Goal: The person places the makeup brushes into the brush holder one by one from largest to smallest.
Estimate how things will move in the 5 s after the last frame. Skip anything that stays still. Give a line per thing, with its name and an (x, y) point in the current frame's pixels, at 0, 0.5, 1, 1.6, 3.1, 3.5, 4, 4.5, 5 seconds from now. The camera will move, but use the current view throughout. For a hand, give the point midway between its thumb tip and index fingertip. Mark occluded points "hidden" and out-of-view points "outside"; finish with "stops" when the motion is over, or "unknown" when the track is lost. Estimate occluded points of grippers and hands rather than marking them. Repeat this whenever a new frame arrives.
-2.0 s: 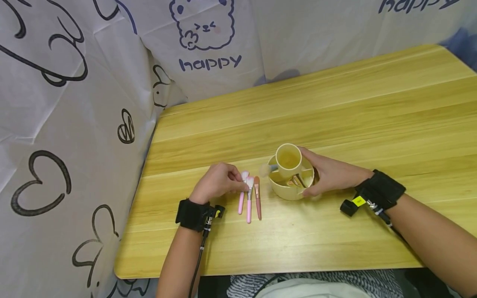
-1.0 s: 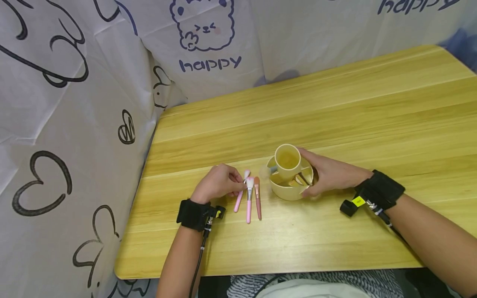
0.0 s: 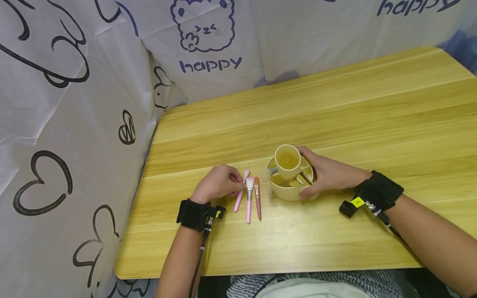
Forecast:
light pink makeup brush: (241, 194) (238, 194) (237, 186) (238, 180) (242, 178) (242, 178) (243, 179) (243, 177) (244, 168)
left hand: (243, 185) (241, 187) (240, 178) (240, 172) (244, 172) (244, 172) (244, 173) (245, 171) (244, 163)

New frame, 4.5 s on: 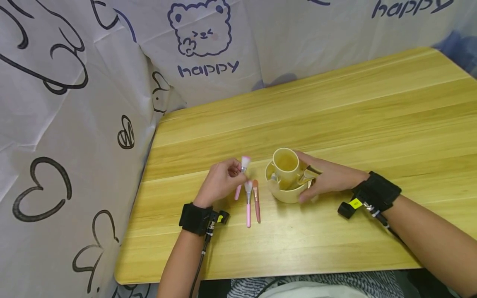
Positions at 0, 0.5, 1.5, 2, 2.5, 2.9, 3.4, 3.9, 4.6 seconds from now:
light pink makeup brush: (241, 180) (242, 171) (263, 145) (259, 152) (262, 157) (261, 154) stops
left hand: (243, 173) (242, 165) (262, 143) (259, 150) (262, 153) (260, 150) stops

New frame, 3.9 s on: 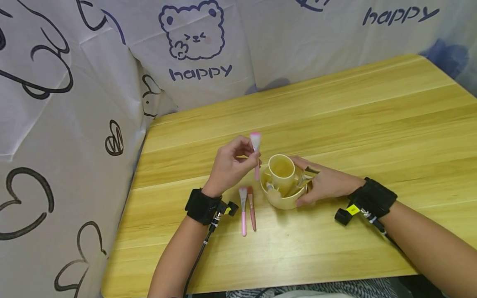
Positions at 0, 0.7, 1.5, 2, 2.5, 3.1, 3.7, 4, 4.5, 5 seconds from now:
light pink makeup brush: (256, 157) (257, 157) (258, 158) (258, 158) (259, 158) (259, 158) (260, 158) (261, 159) (262, 161) (266, 167)

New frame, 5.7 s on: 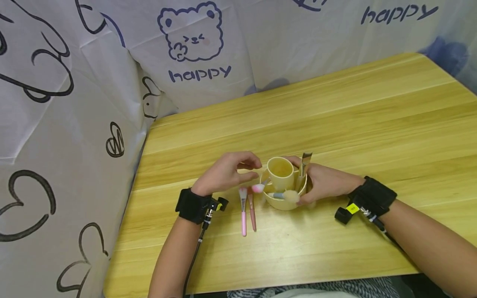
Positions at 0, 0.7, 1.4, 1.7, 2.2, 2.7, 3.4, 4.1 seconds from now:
light pink makeup brush: (244, 212) (244, 212) (242, 212) (232, 200) (238, 179) (242, 174) (249, 165) (252, 164)
left hand: (256, 171) (247, 184) (241, 200) (239, 195) (242, 176) (244, 172) (247, 166) (250, 164)

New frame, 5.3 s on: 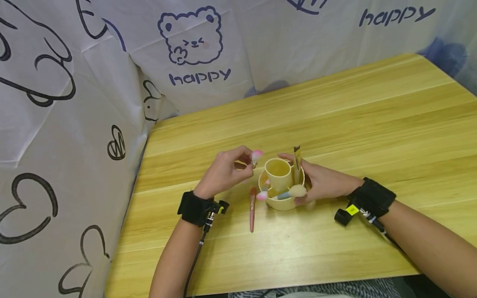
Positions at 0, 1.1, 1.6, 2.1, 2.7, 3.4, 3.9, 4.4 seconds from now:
light pink makeup brush: (253, 165) (254, 162) (255, 164) (265, 184) (272, 191) stops
left hand: (251, 164) (253, 161) (255, 162) (257, 172) (251, 175) (252, 200) stops

